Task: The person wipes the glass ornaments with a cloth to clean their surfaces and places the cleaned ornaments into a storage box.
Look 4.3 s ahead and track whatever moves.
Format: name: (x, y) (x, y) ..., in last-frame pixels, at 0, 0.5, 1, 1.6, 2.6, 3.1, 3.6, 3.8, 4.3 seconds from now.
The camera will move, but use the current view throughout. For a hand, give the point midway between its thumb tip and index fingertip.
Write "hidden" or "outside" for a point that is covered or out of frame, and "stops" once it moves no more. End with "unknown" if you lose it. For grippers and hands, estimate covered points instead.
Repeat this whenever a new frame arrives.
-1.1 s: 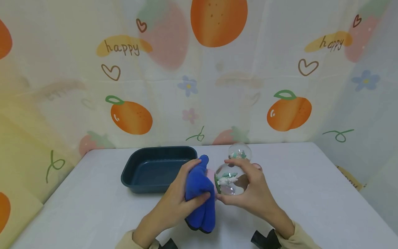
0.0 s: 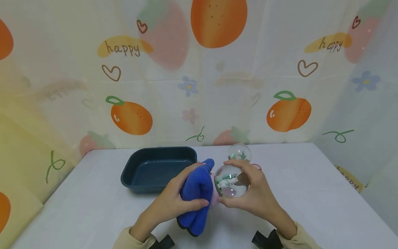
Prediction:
blue cleaning cloth: (197, 196) (198, 206) (191, 210) (195, 210) (183, 203) (184, 199) stops
large snow globe with pink base: (226, 183) (224, 191) (221, 204) (225, 201) (221, 205) (223, 197) (221, 195) (221, 193) (218, 192)
left hand: (202, 180) (207, 188) (202, 188) (207, 196) (192, 186) (191, 182) (189, 186) (189, 185) (189, 179)
right hand: (217, 181) (214, 190) (213, 199) (215, 197) (220, 200) (221, 191) (221, 192) (220, 191) (215, 187)

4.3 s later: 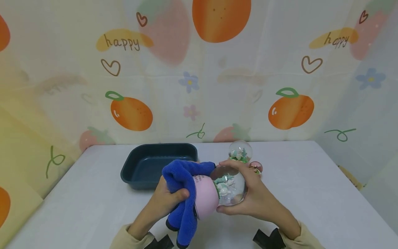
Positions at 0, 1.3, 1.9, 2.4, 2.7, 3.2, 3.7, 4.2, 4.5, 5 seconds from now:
blue cleaning cloth: (184, 197) (187, 196) (185, 197) (185, 198) (185, 194) (186, 191) (187, 190) (177, 183) (164, 175) (153, 169)
large snow globe with pink base: (218, 190) (218, 186) (217, 186) (219, 181) (219, 178) (221, 175) (229, 162) (224, 161) (214, 158) (194, 152)
left hand: (188, 177) (194, 176) (193, 175) (192, 175) (192, 173) (190, 169) (189, 168) (179, 162) (164, 155) (152, 150)
right hand: (215, 185) (217, 181) (216, 183) (219, 179) (221, 177) (221, 178) (230, 167) (228, 164) (218, 160) (195, 151)

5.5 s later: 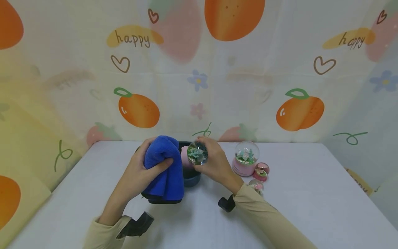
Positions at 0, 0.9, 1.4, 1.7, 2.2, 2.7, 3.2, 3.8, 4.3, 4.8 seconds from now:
blue cleaning cloth: (164, 169) (164, 171) (165, 172) (167, 173) (169, 175) (170, 176) (171, 177) (175, 179) (179, 182) (179, 182)
large snow globe with pink base: (195, 154) (189, 162) (190, 157) stops
large snow globe with pink base: (246, 158) (246, 158) (246, 158) (246, 158) (246, 158) (246, 158) (246, 158) (247, 159) (245, 158) (235, 161)
left hand: (164, 149) (164, 151) (167, 153) (169, 154) (171, 156) (172, 157) (174, 158) (178, 160) (182, 163) (182, 163)
right hand: (192, 152) (179, 158) (189, 154) (199, 156) (217, 162) (233, 156) (243, 153) (245, 154) (241, 155) (231, 162)

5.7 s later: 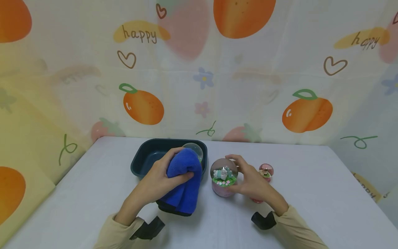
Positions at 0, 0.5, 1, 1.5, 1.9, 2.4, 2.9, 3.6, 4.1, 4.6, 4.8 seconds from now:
blue cleaning cloth: (183, 181) (183, 181) (183, 182) (184, 183) (186, 182) (194, 189) (200, 188) (193, 184) (196, 180) stops
large snow globe with pink base: (224, 177) (221, 179) (220, 179) (221, 180) (223, 176) (224, 181) (224, 177) (222, 170) (226, 171) stops
left hand: (186, 162) (186, 162) (186, 162) (188, 163) (188, 162) (197, 167) (204, 171) (197, 164) stops
right hand: (222, 172) (218, 176) (214, 180) (217, 180) (216, 179) (215, 178) (216, 175) (219, 167) (222, 169) (226, 167) (226, 168)

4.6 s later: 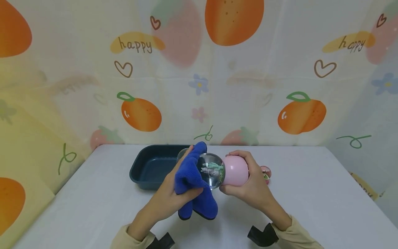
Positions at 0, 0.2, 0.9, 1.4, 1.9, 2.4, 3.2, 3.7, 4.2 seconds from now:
left hand: (194, 166) (195, 168) (189, 167) (198, 171) (191, 167) (198, 171) stops

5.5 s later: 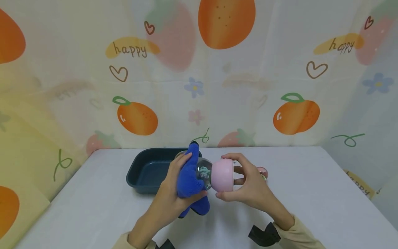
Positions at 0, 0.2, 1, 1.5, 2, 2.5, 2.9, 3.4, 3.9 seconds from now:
blue cleaning cloth: (190, 181) (190, 185) (186, 188) (188, 184) (187, 186) (184, 188) (181, 193) (182, 190) (183, 190)
large snow globe with pink base: (213, 175) (212, 179) (212, 180) (215, 173) (211, 179) (211, 183) (211, 188) (212, 185) (214, 178)
left hand: (196, 173) (197, 177) (190, 169) (189, 169) (193, 172) (188, 169) (185, 176) (190, 172) (189, 174)
right hand: (216, 175) (215, 179) (215, 180) (218, 172) (215, 178) (215, 183) (215, 185) (217, 184) (219, 177)

